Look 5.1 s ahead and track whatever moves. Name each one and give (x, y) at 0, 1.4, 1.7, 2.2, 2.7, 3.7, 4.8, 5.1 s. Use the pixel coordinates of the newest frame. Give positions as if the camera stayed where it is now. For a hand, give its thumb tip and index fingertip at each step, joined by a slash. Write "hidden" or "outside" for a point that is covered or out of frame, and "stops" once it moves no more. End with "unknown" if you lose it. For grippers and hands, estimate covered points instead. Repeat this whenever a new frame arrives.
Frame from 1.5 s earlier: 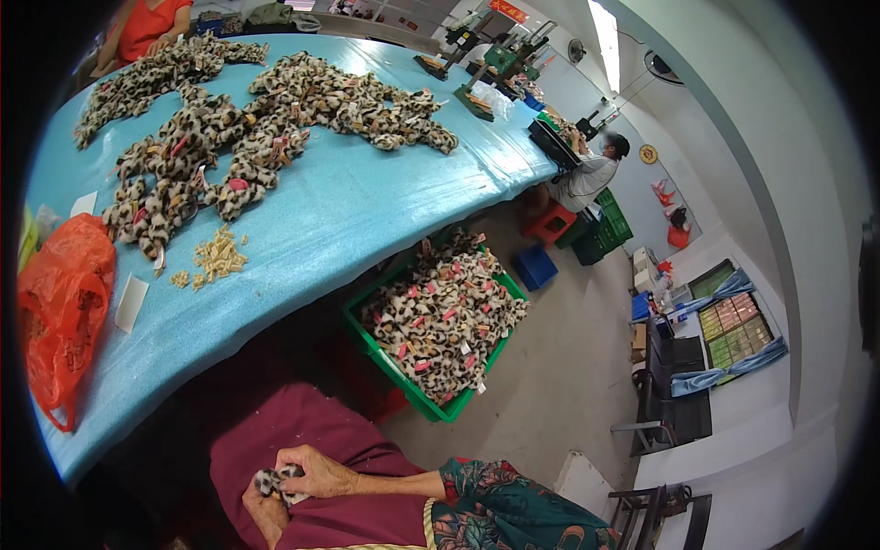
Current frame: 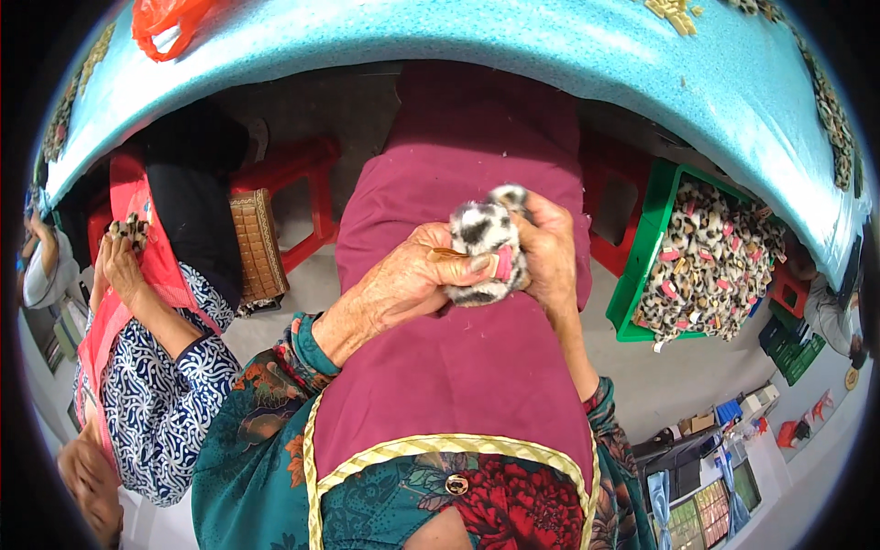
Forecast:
leopard-print plush piece with pink patch: (487, 247) (480, 264) (486, 256) (730, 271) hidden hidden hidden hidden
leopard-print plush piece with pink patch: outside outside outside outside outside hidden (503, 218) (477, 225)
left hand: (482, 255)/(500, 245) (497, 259)/(483, 216) (478, 269)/(478, 212) (448, 189)/(451, 190) (451, 185)/(452, 189) (494, 194)/(492, 178) (483, 218)/(484, 200) (442, 223)/(435, 220)
right hand: (496, 213)/(490, 204) (513, 268)/(507, 271) (507, 263)/(498, 268) (731, 285)/(724, 288) (734, 240)/(737, 247) unknown

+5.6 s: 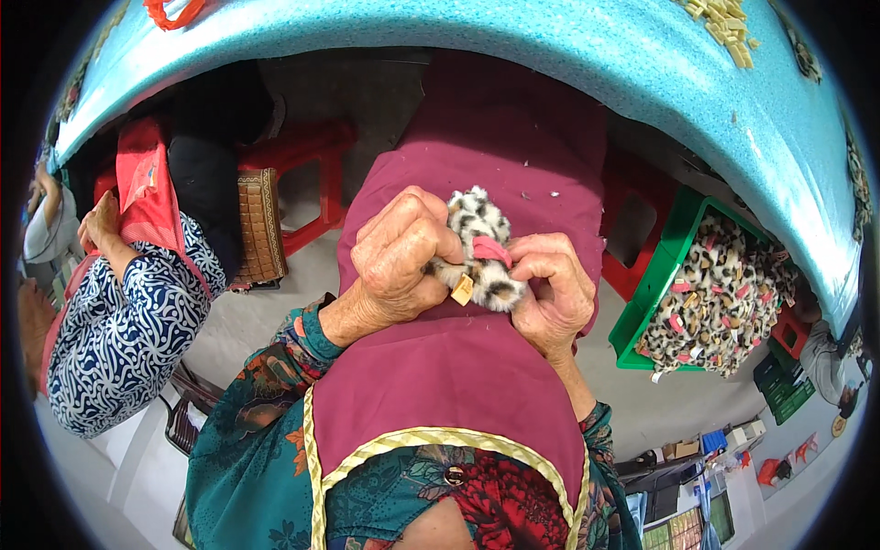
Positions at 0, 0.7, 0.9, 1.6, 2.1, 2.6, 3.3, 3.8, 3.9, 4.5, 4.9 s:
leopard-print plush piece with pink patch: (481, 250) (495, 250) (493, 230) (494, 222) (480, 236) (472, 239) (484, 277) (475, 255) (470, 249) (483, 245) (487, 247)
left hand: (480, 266)/(461, 240) (455, 219)/(434, 218) (479, 262)/(495, 264) (490, 242)/(500, 219) (456, 209)/(494, 220) (473, 234)/(490, 234) (494, 277)/(501, 277) (473, 238)/(493, 241) (464, 232)/(488, 232) (466, 237)/(499, 226) (490, 268)/(494, 259)
right hand: (504, 266)/(517, 269) (532, 274)/(517, 266) (532, 264)/(521, 253) (508, 232)/(517, 229) (510, 244)/(517, 231) (489, 261)/(503, 227) (504, 197)/(504, 217) (499, 205)/(501, 235) (494, 202)/(497, 227) (524, 205)/(532, 205) (510, 214)/(515, 216)

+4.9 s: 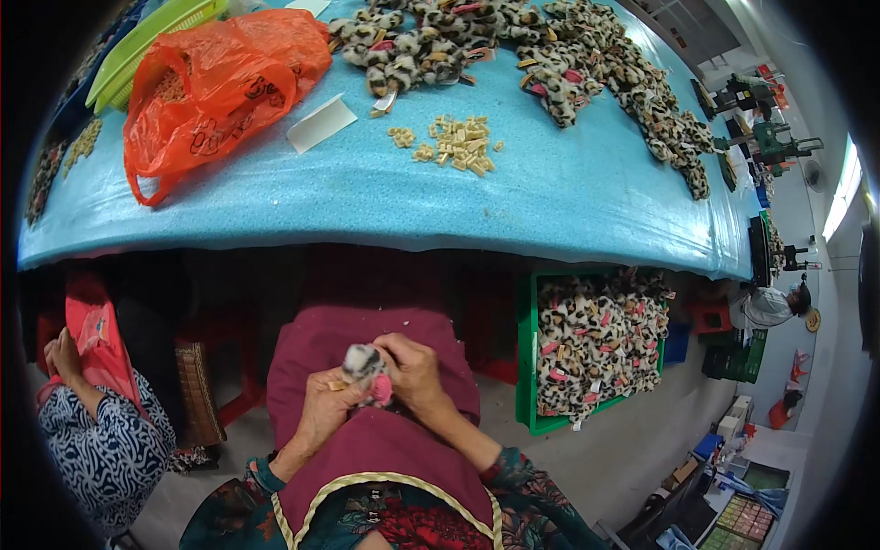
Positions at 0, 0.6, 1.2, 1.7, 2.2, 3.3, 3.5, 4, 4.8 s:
leopard-print plush piece with pink patch: (367, 374) (357, 353) (373, 351) (387, 356) (401, 358) (417, 358) (415, 357) (425, 350) (429, 346)
small cream plastic fastener: hidden (491, 153) (450, 327) (443, 353) (427, 367) (435, 368) (433, 367) hidden hidden
left hand: (373, 387)/(376, 382) (355, 347)/(363, 349) (373, 343)/(383, 349) (388, 348)/(396, 356) (402, 354)/(407, 363) (425, 354)/(423, 366) (423, 355)/(424, 366) (438, 380)/(425, 357) (437, 377)/(425, 353)
right hand: (376, 346)/(381, 347) (500, 162)/(499, 146) (455, 331)/(452, 318) (449, 355)/(452, 343) (434, 365)/(433, 357) (443, 366)/(441, 359) (441, 365)/(438, 359) (446, 367)/(446, 360) (446, 370)/(443, 363)

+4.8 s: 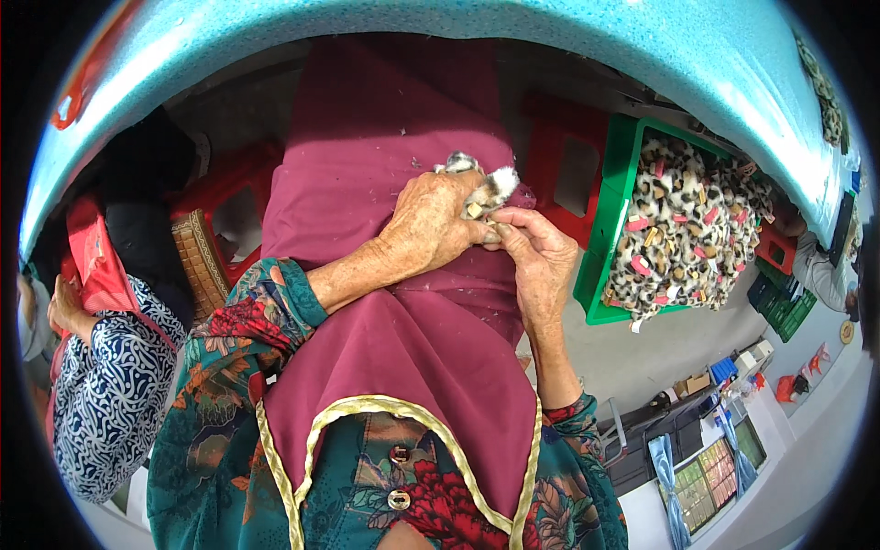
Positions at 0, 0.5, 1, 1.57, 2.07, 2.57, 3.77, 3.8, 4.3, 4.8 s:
leopard-print plush piece with pink patch: (481, 190) (401, 273) (365, 392) (362, 399) (351, 377) (381, 365) (405, 383) (406, 377) (412, 345) (419, 287)
left hand: (488, 234)/(475, 198) (406, 318)/(399, 271) (352, 404)/(336, 392) (351, 403)/(339, 403) (346, 400)/(332, 392) (355, 397)/(360, 379) (397, 409)/(382, 410) (398, 409)/(382, 409) (426, 374)/(416, 369) (446, 338)/(438, 327)
right hand: (502, 226)/(499, 217) (388, 298)/(387, 244) (369, 399)/(374, 377) (374, 400)/(404, 402) (390, 383)/(396, 390) (392, 385)/(378, 361) (428, 386)/(415, 381) (424, 383)/(414, 379) (398, 343)/(412, 307) (413, 299)/(442, 270)

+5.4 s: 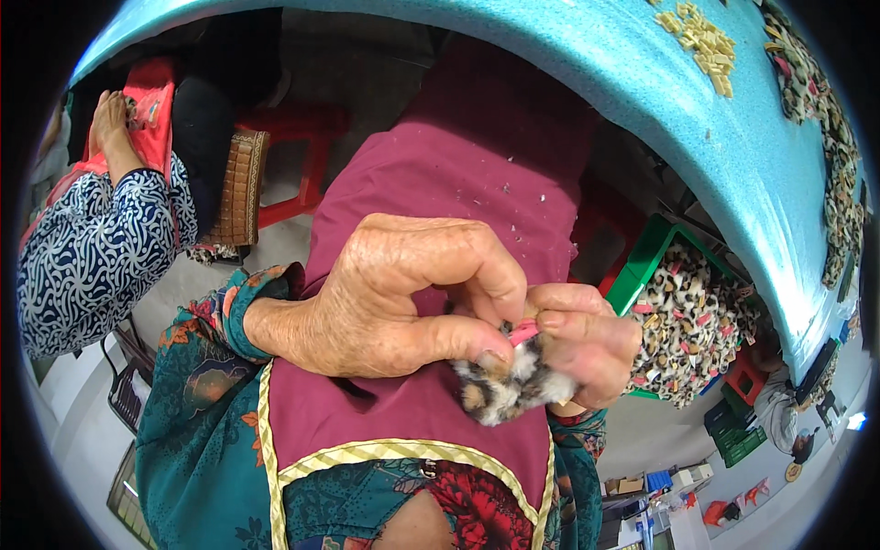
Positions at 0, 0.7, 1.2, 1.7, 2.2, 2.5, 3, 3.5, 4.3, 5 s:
leopard-print plush piece with pink patch: (512, 368) (508, 313) (505, 304) (514, 303) (504, 309) (503, 311) (511, 320) (505, 279) (414, 316) (399, 310)
left hand: (511, 361)/(500, 318) (473, 357)/(496, 350) (471, 334)/(487, 316) (493, 340)/(500, 303) (479, 340)/(489, 333) (480, 339)/(489, 325) (504, 347)/(491, 299) (488, 293)/(518, 228) (423, 322)/(422, 273) (408, 296)/(408, 292)
right hand: (505, 351)/(544, 365) (501, 334)/(520, 307) (489, 329)/(513, 317) (494, 332)/(518, 328) (489, 339)/(509, 337) (488, 324)/(510, 304) (479, 324)/(523, 307) (515, 254)/(534, 257) (442, 333)/(441, 326) (408, 365)/(398, 349)

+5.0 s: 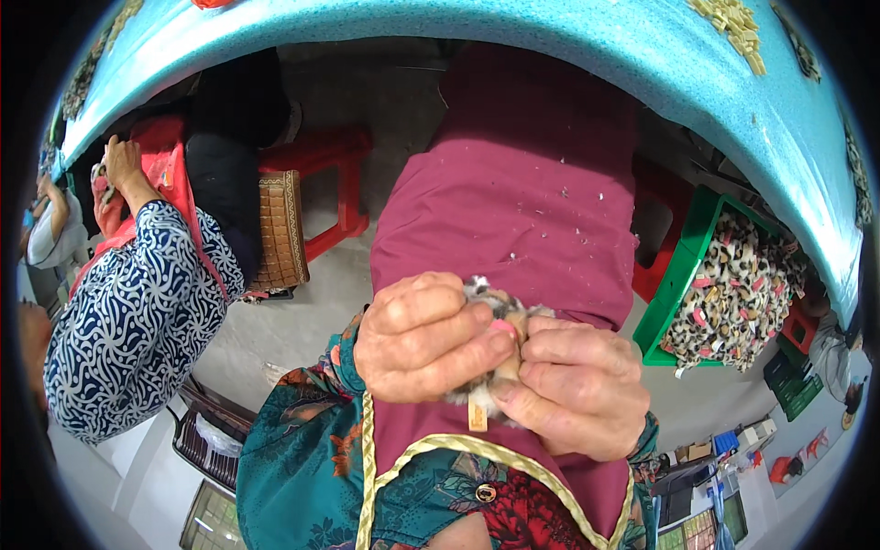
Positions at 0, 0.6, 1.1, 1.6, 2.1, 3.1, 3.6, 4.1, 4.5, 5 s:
leopard-print plush piece with pink patch: (498, 344) (508, 378) (501, 381) (485, 377) (487, 372) (499, 369) (500, 375) (514, 348) (557, 284) (568, 325)
left hand: (500, 325)/(508, 328) (494, 357)/(502, 386) (505, 348)/(515, 382) (483, 342)/(482, 387) (498, 355)/(494, 384) (493, 373)/(472, 380) (509, 374)/(490, 395) (503, 336)/(532, 302) (528, 272)/(549, 257) (549, 322)/(579, 305)
right hand: (512, 394)/(507, 385) (512, 370)/(532, 355) (510, 374)/(526, 359) (511, 366)/(527, 368) (511, 379)/(536, 379) (528, 364)/(533, 334) (535, 378)/(541, 349) (557, 323)/(546, 299) (531, 302)/(558, 265) (577, 333)/(595, 339)

